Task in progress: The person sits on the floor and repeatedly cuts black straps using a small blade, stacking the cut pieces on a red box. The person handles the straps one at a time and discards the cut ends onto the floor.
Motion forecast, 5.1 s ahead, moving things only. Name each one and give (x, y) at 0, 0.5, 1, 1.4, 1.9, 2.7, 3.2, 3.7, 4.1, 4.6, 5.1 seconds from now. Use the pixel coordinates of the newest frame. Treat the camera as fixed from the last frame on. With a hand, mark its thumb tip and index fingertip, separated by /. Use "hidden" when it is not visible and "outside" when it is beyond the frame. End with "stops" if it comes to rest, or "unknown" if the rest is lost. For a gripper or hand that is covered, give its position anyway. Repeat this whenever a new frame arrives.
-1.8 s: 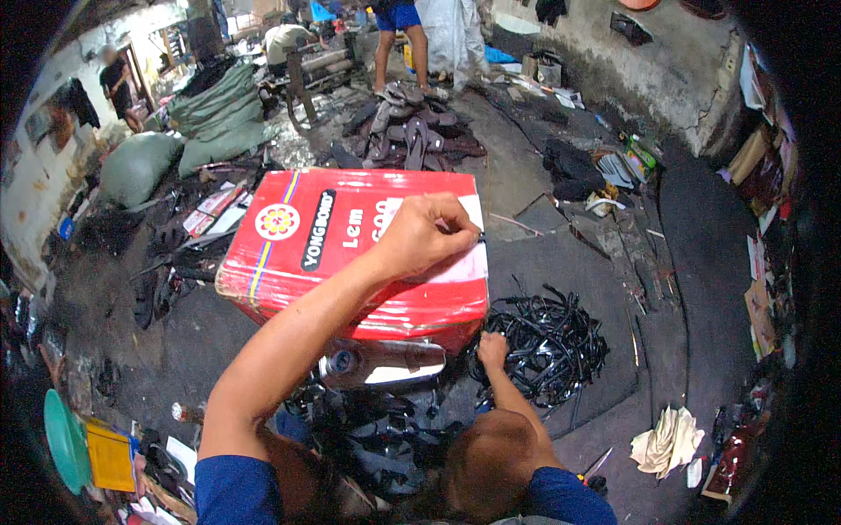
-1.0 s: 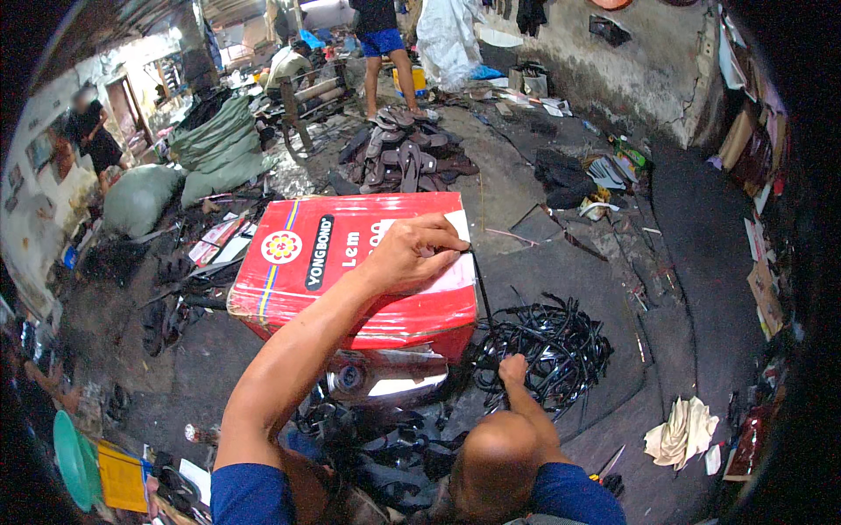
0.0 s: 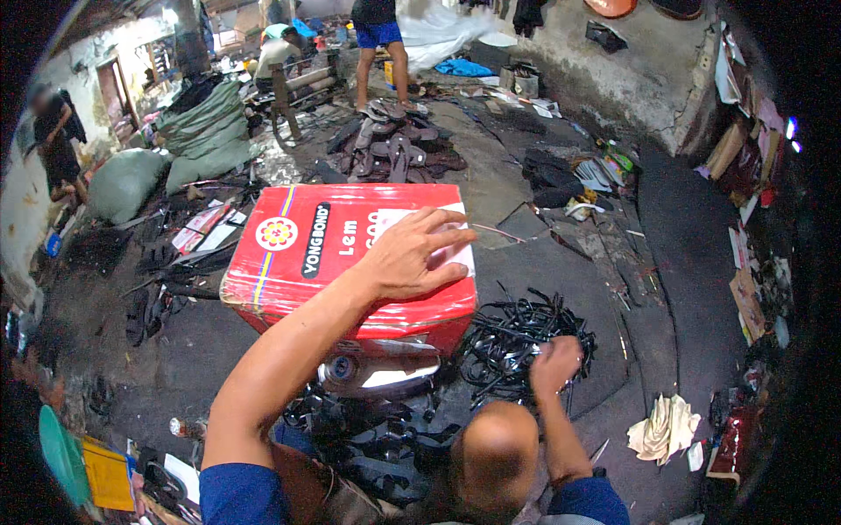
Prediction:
black strap: hidden hidden (429, 365) (416, 330) (417, 319) (569, 263) (484, 333) (487, 339) (435, 437) (539, 430) (333, 251)
left hand: (460, 272)/(471, 236) (424, 408)/(445, 376) (433, 373)/(427, 335) (423, 347)/(417, 358) (421, 340)/(402, 357) (323, 446)/(334, 440) (488, 396)/(469, 350) (349, 499)/(368, 481) (464, 467)/(474, 410) (457, 462)/(459, 368) (227, 269)/(221, 278)
right hand: (541, 352)/(550, 349) (435, 428)/(439, 428) (441, 362)/(444, 366) (427, 330)/(424, 339) (439, 309)/(437, 313) (610, 199)/(610, 219) (484, 294)/(480, 303) (559, 244)/(561, 254) (456, 420)/(475, 404) (561, 407)/(563, 384) (453, 230)/(459, 235)

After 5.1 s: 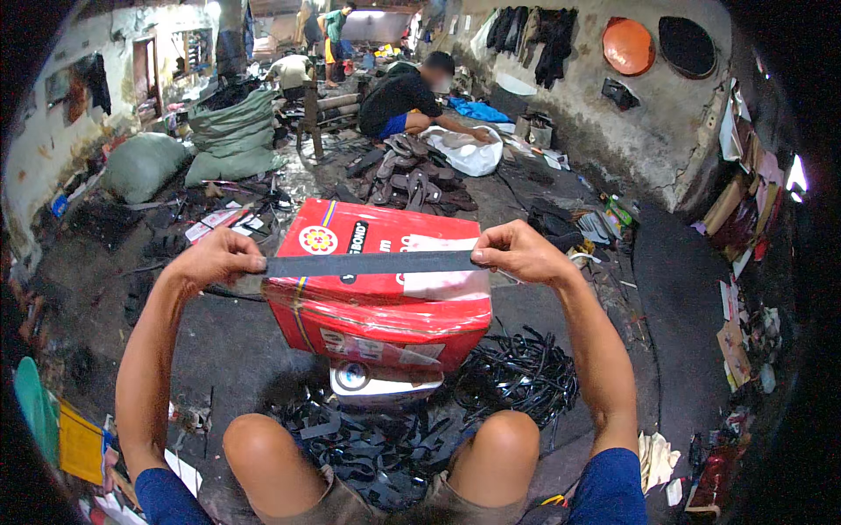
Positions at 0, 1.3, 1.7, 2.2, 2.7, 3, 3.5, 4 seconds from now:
black strap: (371, 264) (365, 268) (366, 268) (369, 269) (372, 274) (374, 273) (371, 276) (472, 287)
left hand: (266, 264)/(257, 272) (462, 284)/(459, 271) (462, 280)/(461, 271) (461, 272)/(456, 272) (470, 272)/(465, 271) (477, 271)/(470, 270) stops
right hand: (473, 259)/(476, 264) (480, 284)/(480, 271) (481, 280)/(480, 269) (477, 272)/(484, 265) (488, 265)/(489, 281) (497, 266)/(493, 284) (482, 250)/(481, 264) (470, 348)/(469, 359)

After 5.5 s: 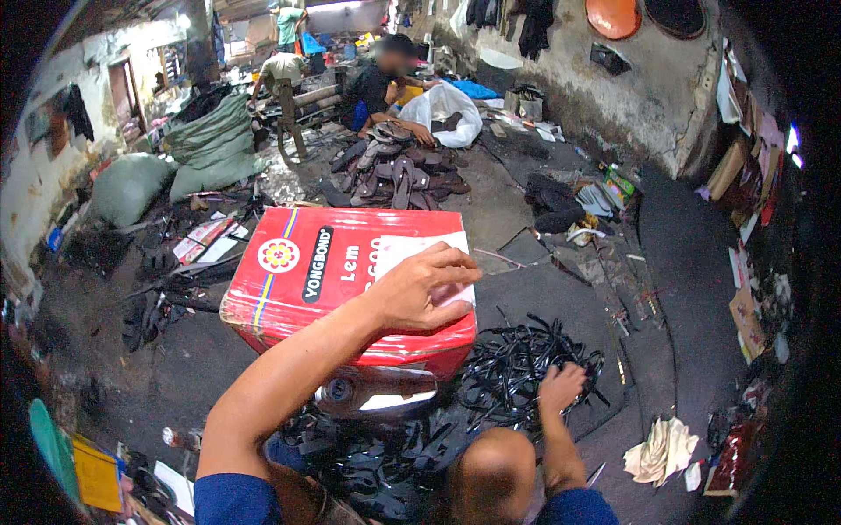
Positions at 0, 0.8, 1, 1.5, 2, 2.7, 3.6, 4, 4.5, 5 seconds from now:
black strap: hidden (461, 405) (448, 376) (514, 337) (496, 318) (377, 277) (347, 281) (350, 276) (357, 280) (361, 279)
left hand: (465, 308)/(480, 279) (433, 422)/(440, 369) (450, 416)/(459, 385) (434, 440)/(434, 442) (420, 445)/(436, 321) (318, 241)/(313, 210) (455, 287)/(451, 276) (452, 272)/(448, 269) (465, 273)/(462, 271) (474, 270)/(471, 269)
right hand: (553, 371)/(563, 371) (450, 421)/(455, 412) (458, 375)/(458, 359) (642, 165)/(648, 176) (500, 307)/(499, 265) (464, 276)/(468, 256) (473, 287)/(472, 271) (470, 269)/(478, 257) (484, 261)/(488, 279) (484, 228)/(494, 241)

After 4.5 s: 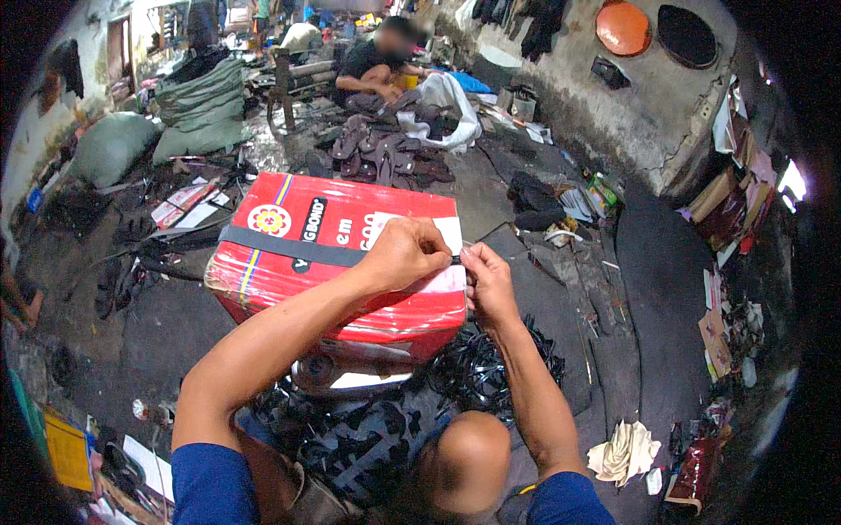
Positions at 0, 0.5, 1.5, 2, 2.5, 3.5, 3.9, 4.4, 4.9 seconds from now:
black strap: (335, 256) (339, 255) (448, 298) (461, 307) hidden hidden hidden hidden hidden
black strap: hidden hidden hidden hidden hidden (420, 333) (411, 309) (422, 373) (481, 382)
left hand: (445, 257)/(442, 254) (454, 254)/(451, 253) (448, 259)/(453, 257) (428, 268)/(444, 261) (456, 281)/(466, 256) (432, 357)/(433, 331) (422, 338)/(426, 330) (377, 402)/(384, 384) (438, 405)/(470, 356)
right hand: (464, 247)/(467, 264) (466, 214)/(474, 227) (449, 361)/(451, 361) (478, 354)/(484, 354) (551, 346)/(562, 348) (439, 372)/(457, 334) (408, 374)/(419, 350) (522, 287)/(495, 280) (458, 344)/(463, 337)

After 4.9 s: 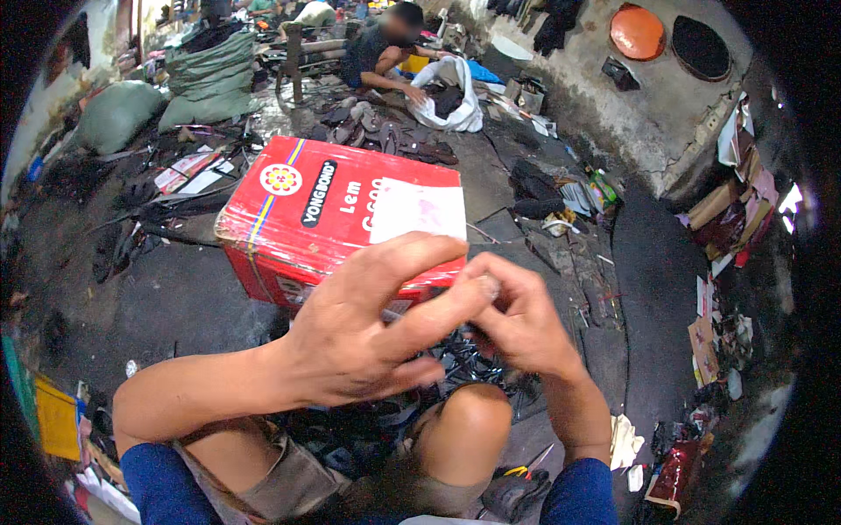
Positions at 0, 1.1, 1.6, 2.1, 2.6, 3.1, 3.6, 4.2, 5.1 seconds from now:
black strap: (478, 336) (328, 215) (332, 212) (328, 212) (327, 212) (334, 214) (341, 216) (342, 223) (440, 281)
left hand: (436, 355)/(472, 298) (434, 228)/(435, 197) (437, 230)/(435, 220) (428, 237)/(427, 225) (428, 227)/(426, 223) (437, 223)/(434, 220) (455, 224)/(451, 222) (454, 226)/(451, 224) (474, 231)/(482, 228)
right hand: (458, 297)/(463, 292) (435, 227)/(444, 208) (451, 234)/(453, 220) (450, 236)/(451, 227) (448, 229)/(452, 224) (460, 214)/(461, 229) (479, 215)/(468, 232) (447, 262)/(445, 269) (452, 346)/(456, 346)

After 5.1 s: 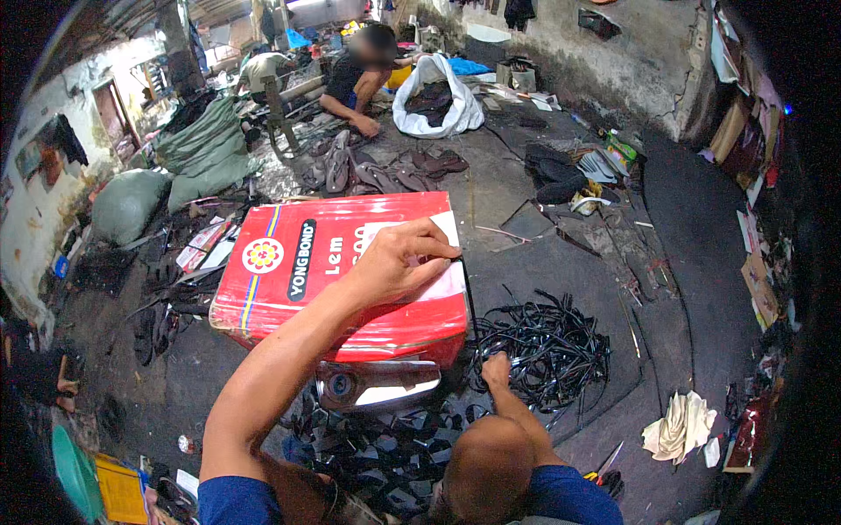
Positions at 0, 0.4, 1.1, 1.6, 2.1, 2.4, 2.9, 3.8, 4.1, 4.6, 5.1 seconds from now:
black strap: (472, 304) (498, 301) hidden hidden hidden hidden hidden hidden hidden hidden hidden
black strap: hidden hidden hidden (449, 384) (433, 387) (443, 321) (390, 376) (312, 275) (338, 276) (323, 280) (326, 273)
left hand: (480, 258)/(488, 253) (436, 276)/(459, 259) (430, 366)/(454, 341) (453, 421)/(461, 342) (399, 381)/(396, 373) (382, 490)/(388, 483) (419, 400)/(427, 381) (214, 296)/(210, 299) (281, 236)/(275, 212) (435, 266)/(432, 256) (436, 270)/(435, 258)
right hand: (505, 362)/(509, 360) (551, 339)/(561, 336) (435, 441)/(441, 440) (446, 400)/(445, 385) (435, 365)/(430, 337) (464, 312)/(466, 266) (391, 356)/(396, 299) (435, 252)/(442, 256) (438, 266)/(440, 244) (453, 269)/(454, 251) (457, 270)/(457, 255)

